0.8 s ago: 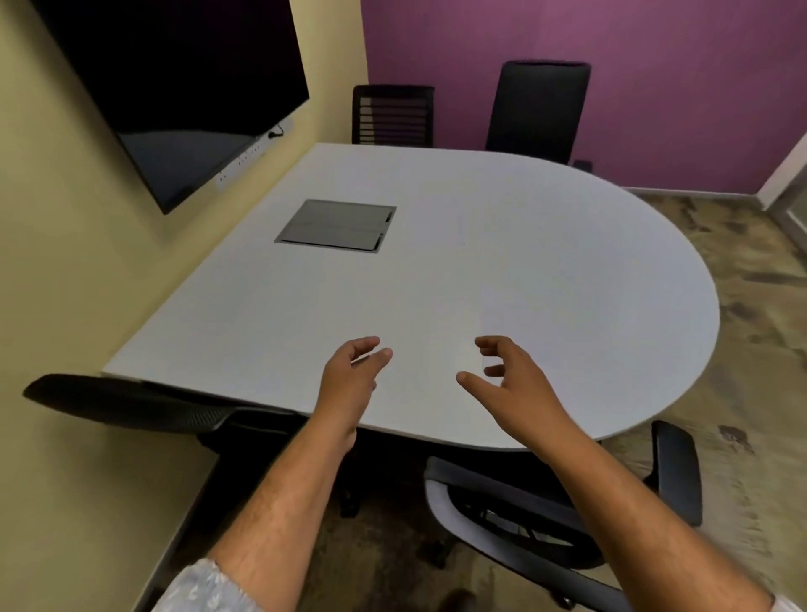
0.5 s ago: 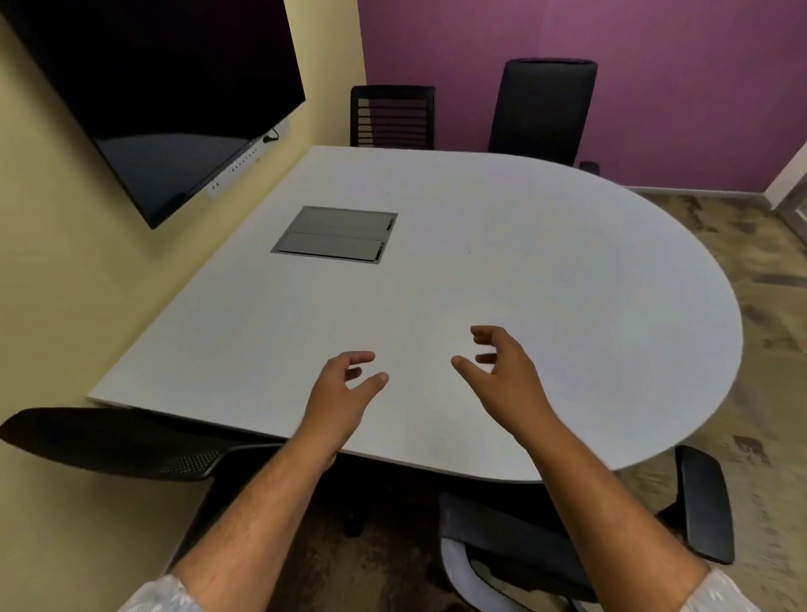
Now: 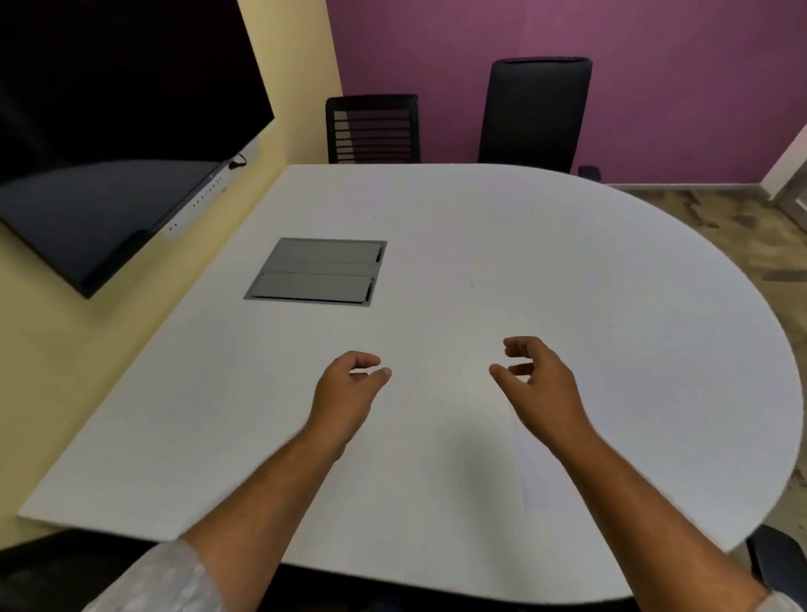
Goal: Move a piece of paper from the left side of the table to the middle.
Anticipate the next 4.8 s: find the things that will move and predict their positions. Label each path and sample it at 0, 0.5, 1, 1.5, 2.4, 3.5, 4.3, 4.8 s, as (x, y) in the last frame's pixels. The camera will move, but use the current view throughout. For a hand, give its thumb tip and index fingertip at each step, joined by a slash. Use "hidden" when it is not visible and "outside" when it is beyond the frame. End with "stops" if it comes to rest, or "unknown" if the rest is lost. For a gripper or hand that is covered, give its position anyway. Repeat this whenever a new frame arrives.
white sheet of paper: (438, 260) (438, 260) (438, 260) (438, 263) (332, 308) (267, 378) stops
left hand: (390, 362)/(384, 356) (404, 290)/(395, 288) (412, 285)/(402, 278) (411, 281)/(405, 276) (284, 358)/(274, 331) (218, 424)/(224, 403) stops
right hand: (492, 361)/(502, 339) (453, 295)/(461, 286) (451, 284)/(470, 274) (463, 279)/(461, 278) (367, 368)/(366, 363) (286, 436)/(286, 422) (273, 438)/(287, 414) (268, 436)/(284, 409)

